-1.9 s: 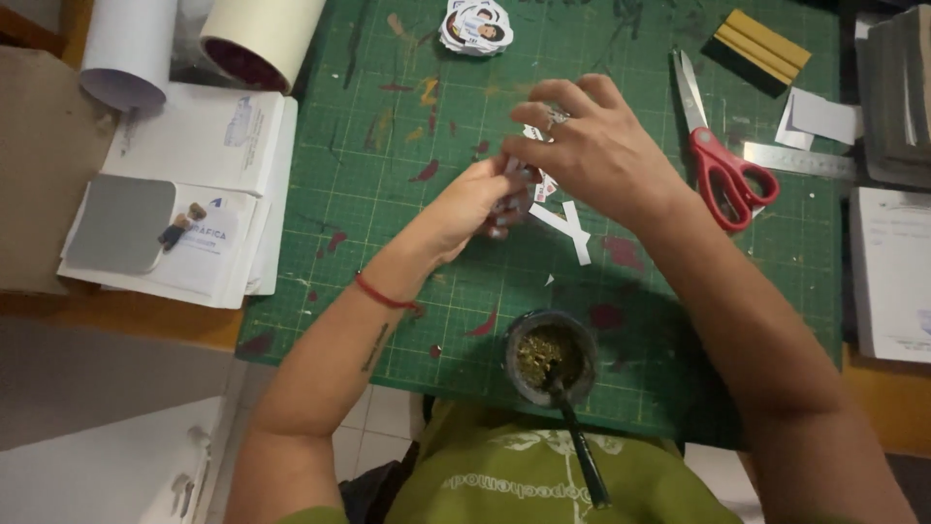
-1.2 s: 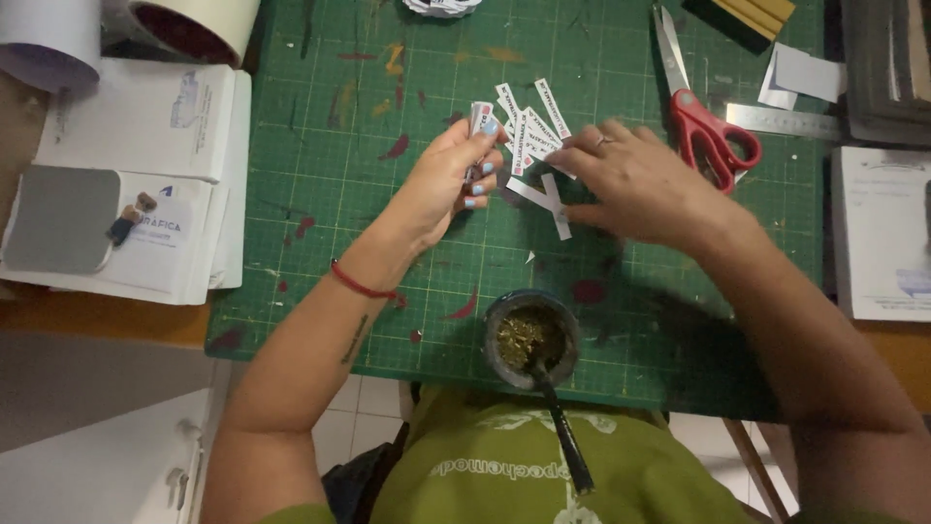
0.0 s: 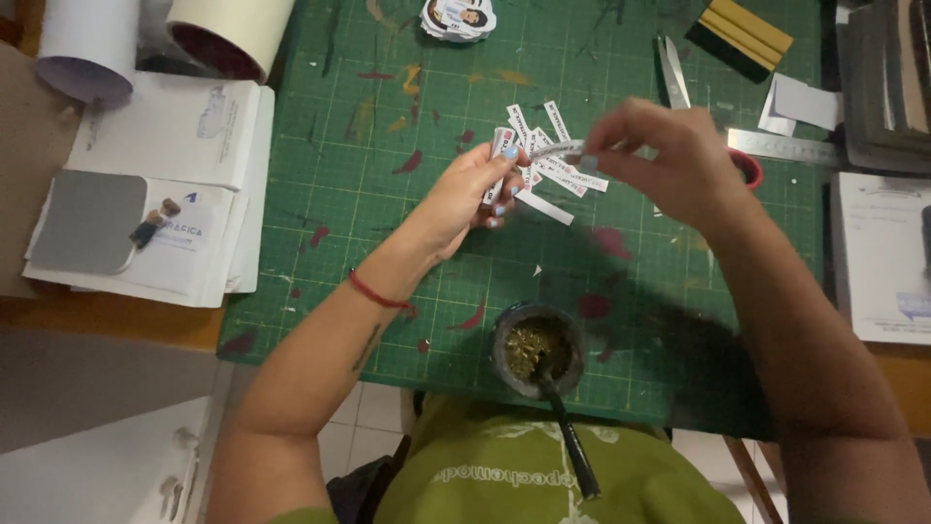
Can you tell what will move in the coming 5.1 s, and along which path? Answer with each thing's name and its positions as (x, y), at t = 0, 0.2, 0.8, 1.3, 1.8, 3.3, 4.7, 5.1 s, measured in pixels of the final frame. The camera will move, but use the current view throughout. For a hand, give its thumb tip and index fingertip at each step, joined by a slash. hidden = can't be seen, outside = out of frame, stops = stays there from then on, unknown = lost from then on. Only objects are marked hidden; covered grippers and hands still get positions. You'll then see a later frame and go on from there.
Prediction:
stack of white printed label strips: (498, 163) (497, 160) (482, 151) (455, 141) (456, 143) (459, 136) (480, 148) (479, 149)
white paper label strip: (556, 148) (551, 150) (569, 133) (482, 127) (467, 134) hidden hidden hidden
left hand: (511, 156)/(525, 166) (510, 146)/(527, 150) (493, 132)/(508, 140) (462, 119)/(473, 122) (445, 106)/(465, 120) (438, 97)/(485, 123) (494, 130)/(504, 139) (491, 135)/(505, 144)
right hand: (593, 156)/(593, 144) (582, 175)/(577, 153) (599, 141)/(590, 128) (499, 148)/(502, 159) (484, 152)/(492, 163) outside (591, 193)/(610, 192) (535, 174)/(527, 120)

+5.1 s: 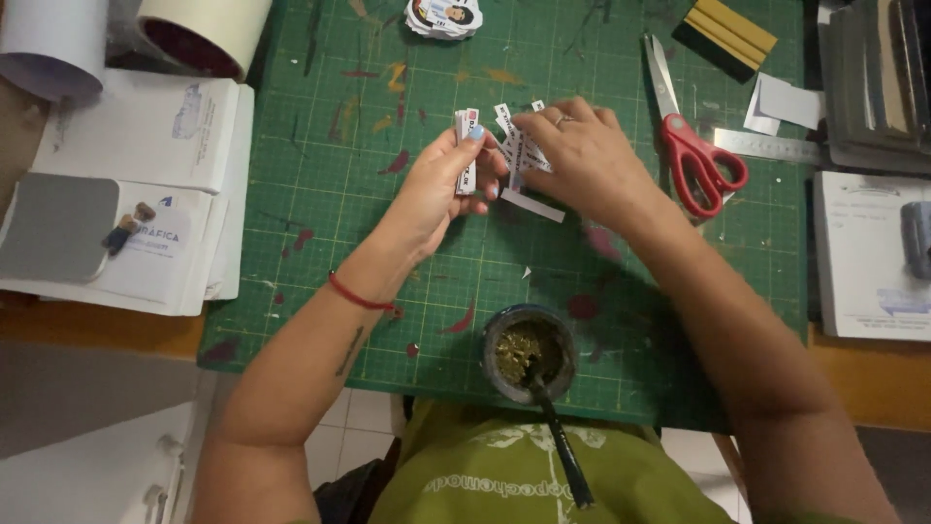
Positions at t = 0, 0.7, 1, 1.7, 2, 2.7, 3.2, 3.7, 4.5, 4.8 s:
stack of white printed label strips: (465, 150) (467, 149) (462, 147) (435, 132) (434, 132) (438, 131) (449, 139) (460, 145) (452, 146) (450, 142)
left hand: (478, 135)/(492, 145) (481, 136)/(494, 144) (475, 127)/(487, 141) (443, 112)/(457, 122) (447, 110)/(459, 119) (450, 110)/(464, 121) (462, 123)/(480, 126) (477, 131)/(498, 131) (466, 128)/(485, 128) (462, 125)/(482, 126)
right hand: (522, 174)/(514, 119) (525, 169)/(519, 138) (521, 157)/(519, 134) (523, 131)/(504, 112) (528, 104)/(506, 87) (524, 132)/(500, 111) (524, 134)/(511, 117) (515, 124)/(501, 100) (501, 136)/(503, 128) (508, 121)/(512, 119)

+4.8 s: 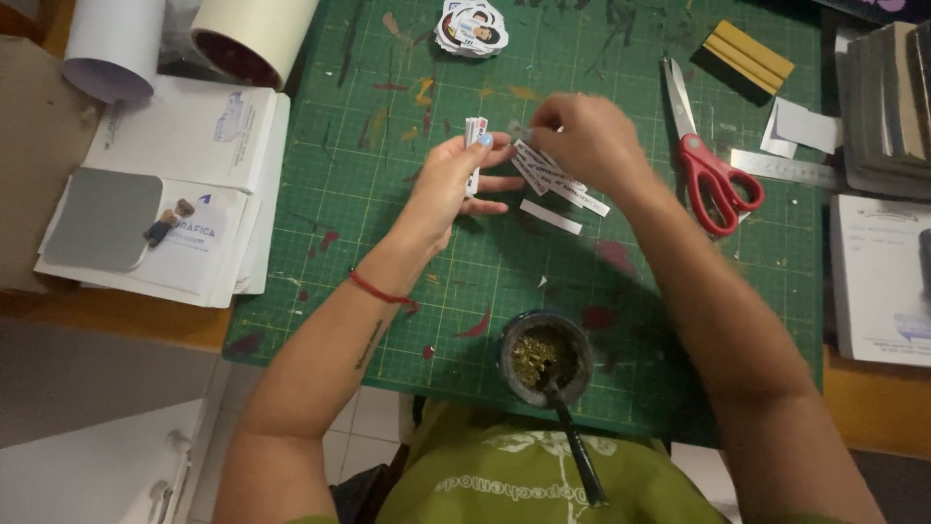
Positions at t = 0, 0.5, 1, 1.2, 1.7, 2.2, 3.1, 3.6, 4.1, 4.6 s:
stack of white printed label strips: (474, 154) (483, 141) (505, 176) (504, 177) (505, 184) (506, 187) (524, 183) (532, 195) (542, 204) (541, 209)
white printed label strip: hidden hidden hidden hidden hidden hidden (567, 145) (571, 147) (553, 176) (560, 177)
left hand: (487, 138)/(505, 139) (489, 145)/(499, 142) (504, 189)/(502, 178) (501, 189)/(501, 180) (506, 198)/(508, 191) (508, 195)/(487, 210) (522, 195)/(533, 180) (529, 209)/(539, 189) (535, 218)/(543, 206) (532, 218)/(541, 211)
right hand: (530, 136)/(534, 134) (542, 151)/(547, 152) (532, 161)/(540, 160) (528, 165)/(533, 164) (529, 160)/(531, 159) (556, 148)/(548, 152) (582, 125)/(584, 129) (578, 147)/(582, 146) (555, 167)/(557, 170) (566, 163)/(573, 162)

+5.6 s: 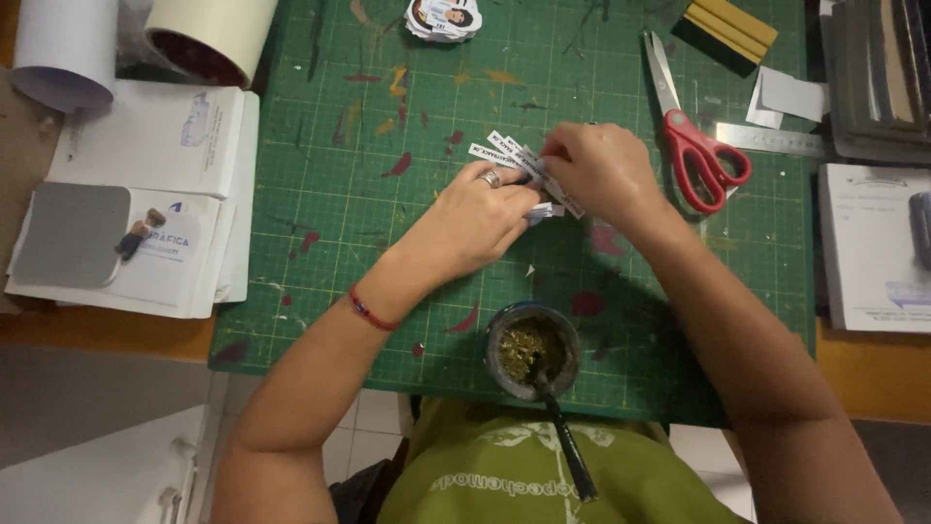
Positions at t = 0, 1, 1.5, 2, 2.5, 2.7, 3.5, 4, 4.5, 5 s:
stack of white printed label strips: (537, 213) (537, 213) (503, 165) (522, 173) (496, 143) (482, 135) (484, 172) (493, 181) (488, 172) (469, 148)
left hand: (528, 220)/(532, 206) (527, 222)/(537, 205) (498, 174)/(509, 151) (514, 187)/(531, 163) (503, 155)/(520, 142) (496, 140)/(515, 144) (489, 126)/(515, 161) (488, 125)/(519, 165) (482, 117)/(526, 173) (486, 131)/(499, 146)
right hand: (547, 160)/(550, 159) (540, 169)/(543, 170) (540, 150)/(544, 143) (548, 152)/(551, 148) (569, 109)/(565, 105) (568, 119)/(556, 116) (517, 162)/(509, 158) (508, 185)/(486, 174) (534, 121)/(508, 113) (569, 120)/(550, 117)

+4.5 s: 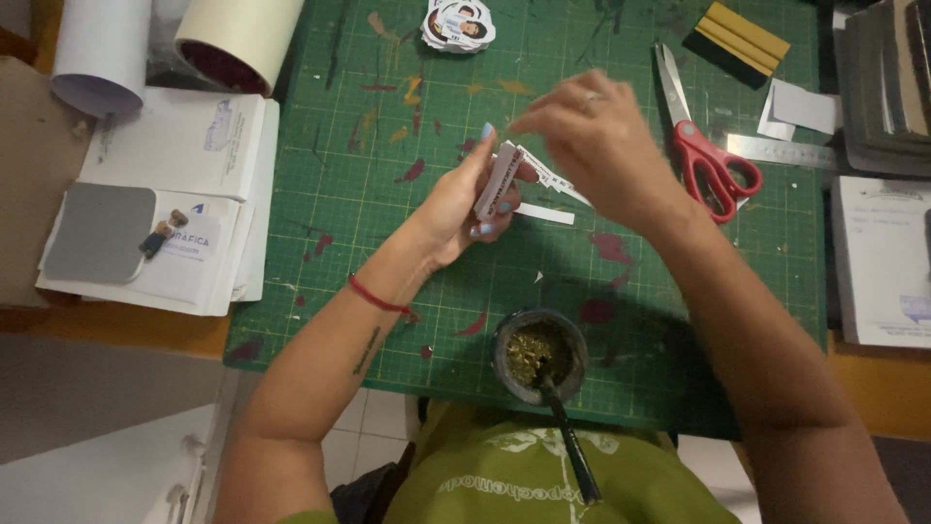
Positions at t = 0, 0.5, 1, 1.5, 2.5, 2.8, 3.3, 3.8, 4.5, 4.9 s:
stack of white printed label strips: (496, 182) (478, 158) (459, 146) (462, 147) (487, 162) (487, 162) (490, 164) (496, 171) (488, 172) (491, 178)
left hand: (492, 129)/(533, 183) (495, 142)/(508, 157) (477, 127)/(486, 139) (479, 125)/(489, 132) (502, 146)/(512, 164) (503, 147)/(512, 161) (507, 145)/(518, 165) (512, 155)/(521, 173) (502, 136)/(520, 167) (492, 130)/(521, 174)
right hand: (542, 133)/(517, 125) (577, 132)/(558, 129) (525, 174)/(541, 139) (531, 187)/(524, 147) (614, 225)/(598, 202) (610, 240)/(600, 204) (670, 442)/(647, 388) (738, 375)/(745, 384) (544, 134)/(532, 135) (513, 171)/(492, 176)

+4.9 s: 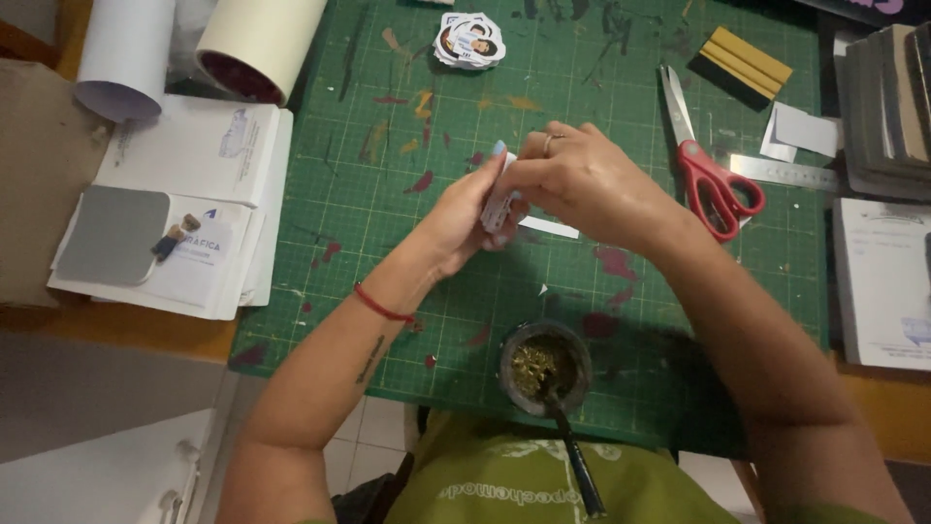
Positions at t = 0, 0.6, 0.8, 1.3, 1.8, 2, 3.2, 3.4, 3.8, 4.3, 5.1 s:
stack of white printed label strips: (499, 194) (492, 188) (484, 175) (480, 170) (490, 161) (484, 154) (497, 184) (497, 184) (495, 178) (493, 173) (502, 187)
white label strip with blank back: (548, 227) (548, 227) (548, 227) (548, 227) (548, 227) (548, 227) (548, 227) (548, 227) (535, 213) (529, 188) hidden
white printed label strip: (593, 215) (593, 215) (593, 215) (593, 215) (593, 215) (593, 215) (593, 215) (593, 215) (565, 223) (559, 206) hidden
left hand: (501, 146)/(528, 190) (500, 146)/(529, 171) (500, 153)/(518, 164) (494, 148)/(509, 161) (503, 162)/(508, 180) (499, 152)/(507, 175) (512, 152)/(529, 186) (511, 149)/(527, 181) (519, 163)/(514, 176) (517, 157)/(513, 174) (521, 165)/(518, 189)
right hand: (521, 187)/(501, 192) (551, 153)/(564, 118) (566, 184)/(567, 167) (542, 195)/(554, 186) (548, 193)/(562, 185) (544, 197)/(557, 186) (531, 174)/(531, 143) (573, 172)/(560, 156) (573, 229)/(530, 176) (553, 202)/(545, 180) (539, 194)/(517, 193)

